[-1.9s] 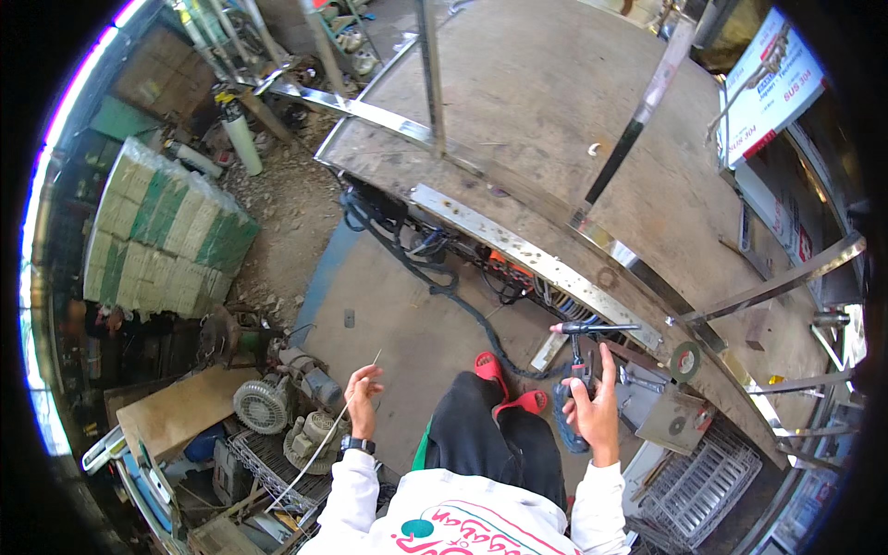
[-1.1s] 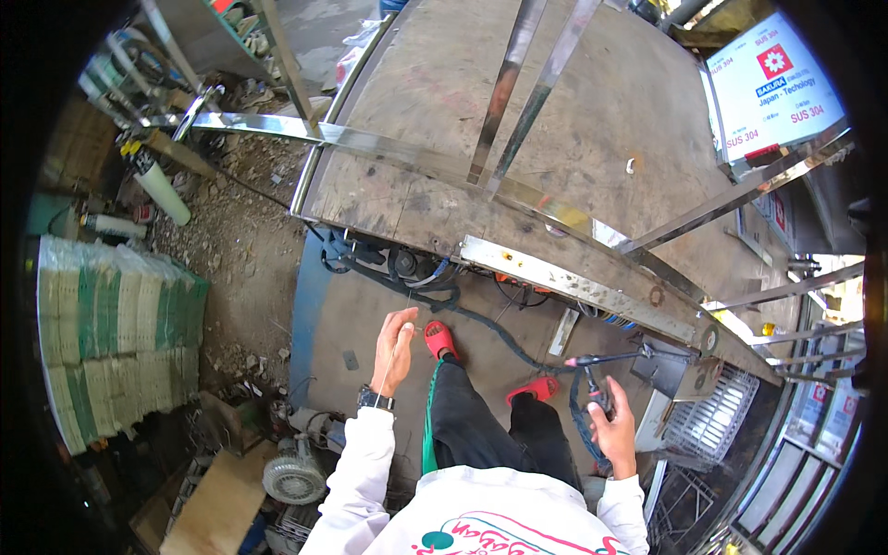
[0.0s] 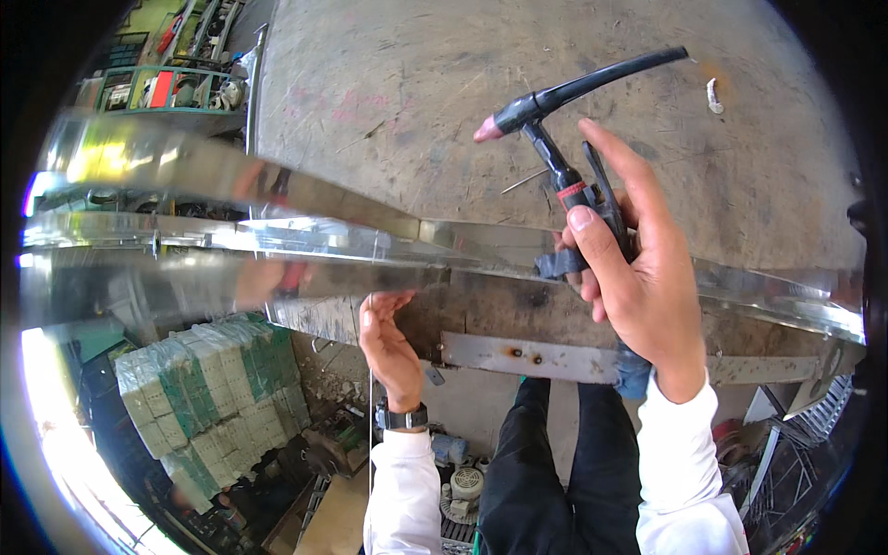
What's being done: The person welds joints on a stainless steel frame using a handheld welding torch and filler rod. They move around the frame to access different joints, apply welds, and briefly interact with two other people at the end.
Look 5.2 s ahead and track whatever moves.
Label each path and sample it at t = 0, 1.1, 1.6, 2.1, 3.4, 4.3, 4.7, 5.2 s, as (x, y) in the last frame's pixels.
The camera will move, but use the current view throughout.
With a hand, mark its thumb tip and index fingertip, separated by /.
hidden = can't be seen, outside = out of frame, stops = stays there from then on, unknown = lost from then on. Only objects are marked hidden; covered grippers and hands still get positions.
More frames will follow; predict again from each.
black and red TIG welding torch: (570, 190) (483, 238) (495, 237) stops
thin metal filler rod: (372, 388) (317, 120) (394, 138) (397, 138) (398, 135) (392, 136) stops
left hand: (364, 314)/(394, 293) (328, 159)/(346, 106) (357, 143)/(431, 141) (352, 138)/(430, 139) (356, 130)/(431, 138) (343, 131)/(422, 136) (340, 134)/(418, 138) (342, 126)/(420, 136)
right hand: (583, 210)/(592, 136) (491, 263)/(485, 197) (502, 258)/(500, 191) (503, 260)/(499, 196) (501, 254)/(501, 190) stops

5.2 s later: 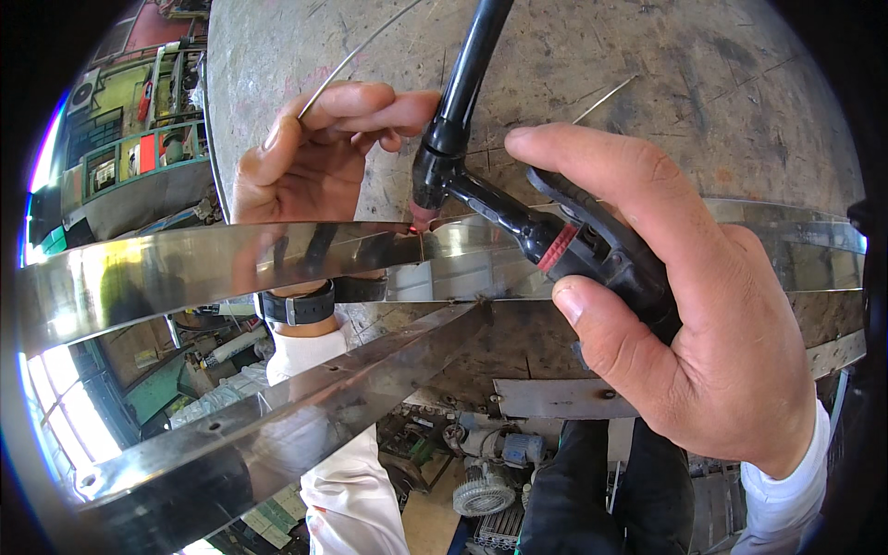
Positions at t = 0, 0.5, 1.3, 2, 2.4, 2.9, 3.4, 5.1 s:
black and red TIG welding torch: (554, 246) (553, 256) (564, 202) (563, 201) (572, 224) (572, 231) (566, 242) (585, 257)
thin metal filler rod: (309, 105) (309, 112) (317, 73) (316, 77) (320, 87) (313, 87) (310, 97) (327, 100)
left hand: (234, 125)/(359, 86) (233, 139)/(355, 93) (236, 108)/(360, 60) (261, 100)/(373, 66) (253, 116)/(366, 71) (261, 163)/(344, 80) (255, 122)/(366, 91) (264, 136)/(351, 110)
right hand: (575, 290)/(540, 142) (577, 308)/(540, 164) (593, 253)/(538, 118) (584, 246)/(544, 110) (590, 270)/(549, 134) (596, 274)/(552, 129) (594, 289)/(549, 148) (604, 311)/(550, 177)

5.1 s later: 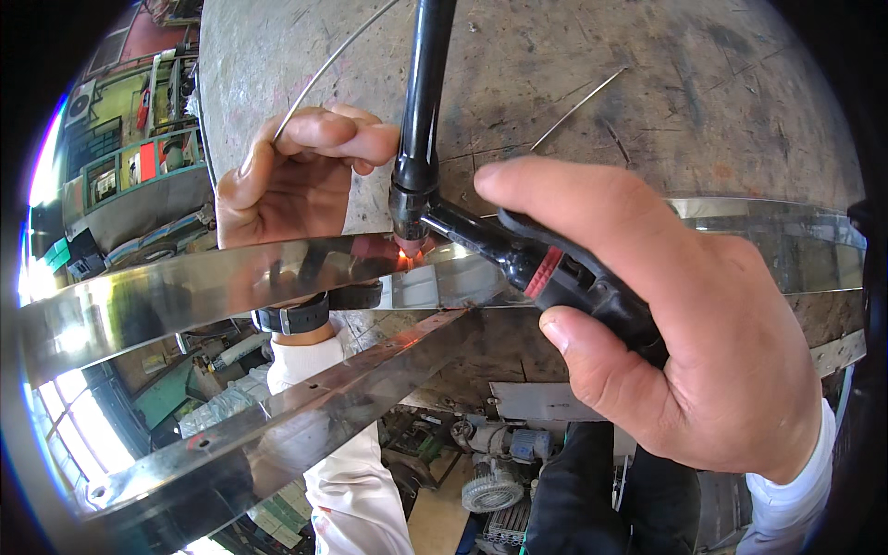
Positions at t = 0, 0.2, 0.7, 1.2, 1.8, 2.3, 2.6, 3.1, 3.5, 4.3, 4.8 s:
black and red TIG welding torch: (540, 271) (527, 269) (504, 275) (510, 277) (512, 276) (510, 279) (519, 290) (510, 287) (501, 281) (499, 269) (538, 220)
thin metal filler rod: (283, 125) (276, 126) (259, 140) (264, 137) (266, 136) (267, 140) (249, 139) (257, 144) (260, 143) (246, 124) (247, 371)
left hand: (228, 165)/(305, 133) (217, 184)/(316, 145) (211, 176)/(307, 149) (208, 174)/(307, 142) (213, 176)/(296, 152) (220, 171)/(299, 159) (223, 195)/(296, 152) (197, 183)/(296, 160) (199, 178)/(301, 152) (189, 160)/(292, 70) (254, 222)/(253, 155)
right hand: (564, 326)/(499, 189) (555, 322)/(490, 177) (541, 325)/(475, 184) (543, 329)/(480, 184) (541, 329)/(480, 182) (542, 333)/(483, 185) (553, 339)/(487, 182) (540, 339)/(478, 195) (533, 333)/(470, 171) (531, 332)/(471, 171) (572, 252)/(556, 116)

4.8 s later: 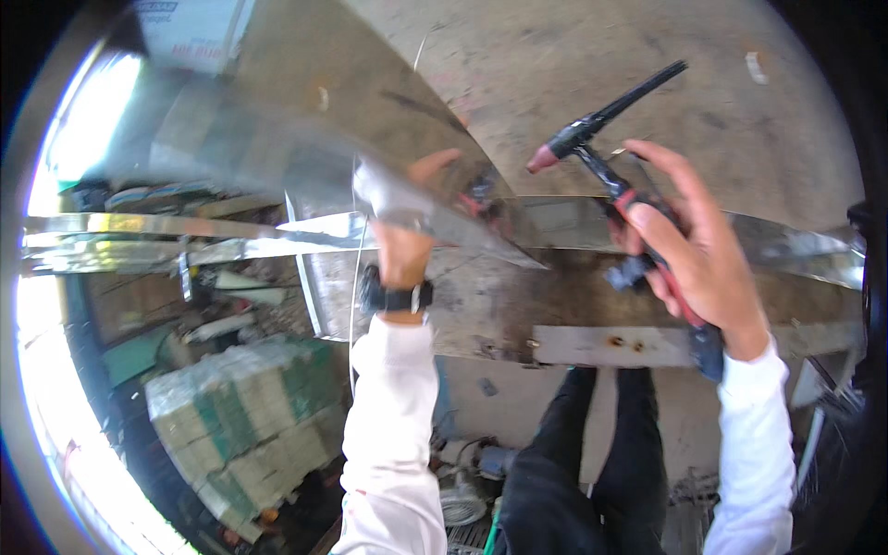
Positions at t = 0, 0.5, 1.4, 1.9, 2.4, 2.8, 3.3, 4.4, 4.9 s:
black and red TIG welding torch: (623, 198) (697, 352) hidden hidden outside (332, 237) (348, 204) (331, 187) (350, 191)
thin metal filler rod: (357, 277) (414, 441) hidden hidden hidden (287, 360) (293, 311) (293, 317) (307, 293)
left hand: (428, 157)/(427, 114) (415, 390)/(420, 358) unknown
right hand: (643, 207)/(634, 155) (695, 371)/(696, 352) unknown

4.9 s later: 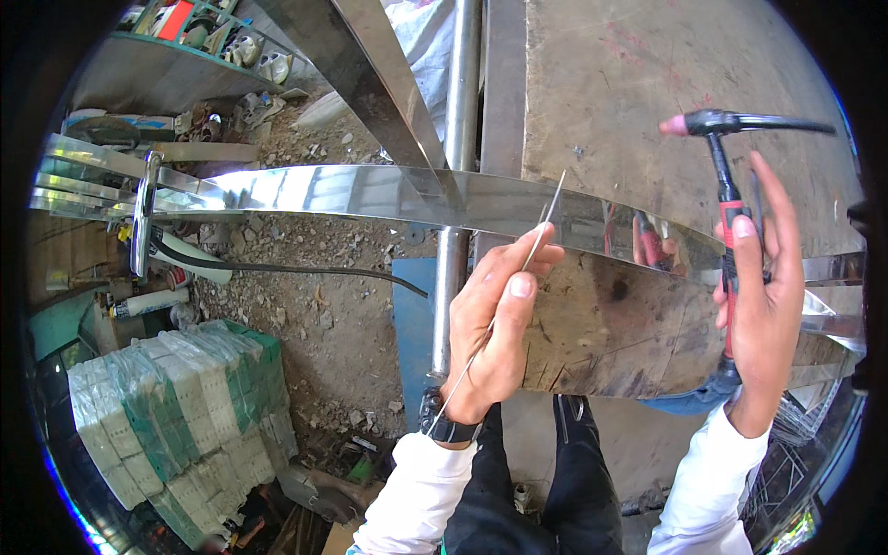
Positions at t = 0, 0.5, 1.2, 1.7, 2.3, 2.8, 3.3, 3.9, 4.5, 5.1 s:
black and red TIG welding torch: (731, 204) (564, 234) (550, 226) (551, 227) (566, 219) (552, 226) (557, 224) (550, 221) (547, 220) (574, 216)
thin metal filler rod: (493, 322) (504, 292) (498, 288) (500, 291) (457, 352) (500, 292) (443, 294) (429, 283) (426, 282) (413, 347)
left hand: (526, 279)/(541, 225) (479, 319)/(529, 245) (474, 314)/(527, 249) (473, 314)/(525, 249) (476, 313)/(520, 252) (480, 317)/(531, 251) (440, 304)/(454, 249) (428, 289)/(434, 252) (421, 293)/(430, 258) (422, 290)/(427, 254)
right hand: (747, 213)/(754, 159) (577, 240)/(573, 175) (558, 239)/(550, 170) (558, 238)/(558, 160) (557, 240)/(553, 167) (561, 234)/(557, 166) (567, 230)/(567, 161) (560, 225)/(555, 161) stops

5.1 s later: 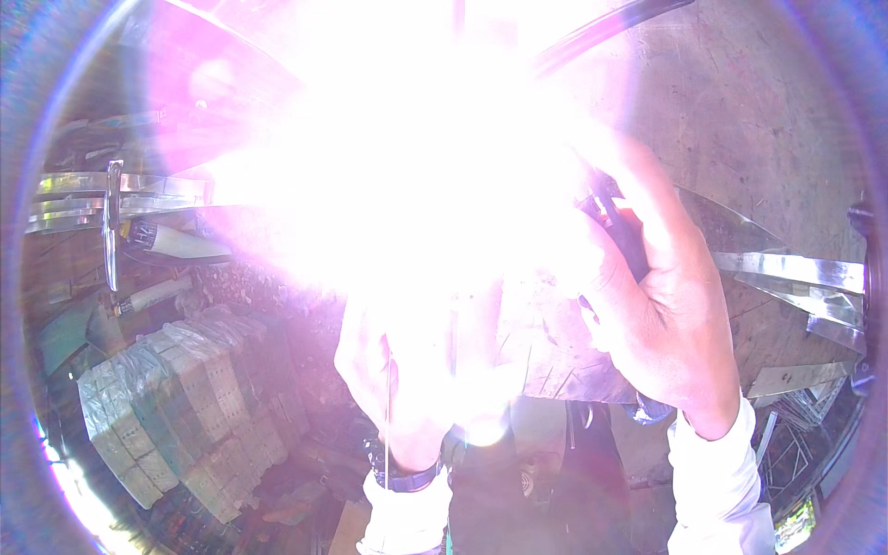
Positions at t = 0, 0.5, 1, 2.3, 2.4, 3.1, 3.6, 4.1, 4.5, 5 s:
black and red TIG welding torch: (590, 201) (553, 208) (559, 209) (560, 207) (560, 208) (559, 206) (557, 206) (556, 205) (568, 200) (557, 201)
thin metal filler rod: (387, 364) (398, 286) (302, 302) (232, 211) (234, 212) (235, 216) (234, 216) (231, 221) stops
left hand: (393, 296)/(403, 247) (395, 294)/(405, 243) (290, 317)/(314, 246) (254, 104)/(274, 87) (255, 105)/(277, 87) (256, 107)/(280, 88) (257, 105)/(283, 87) (255, 110)/(279, 97) (255, 106)/(281, 89) (255, 117)/(282, 106)

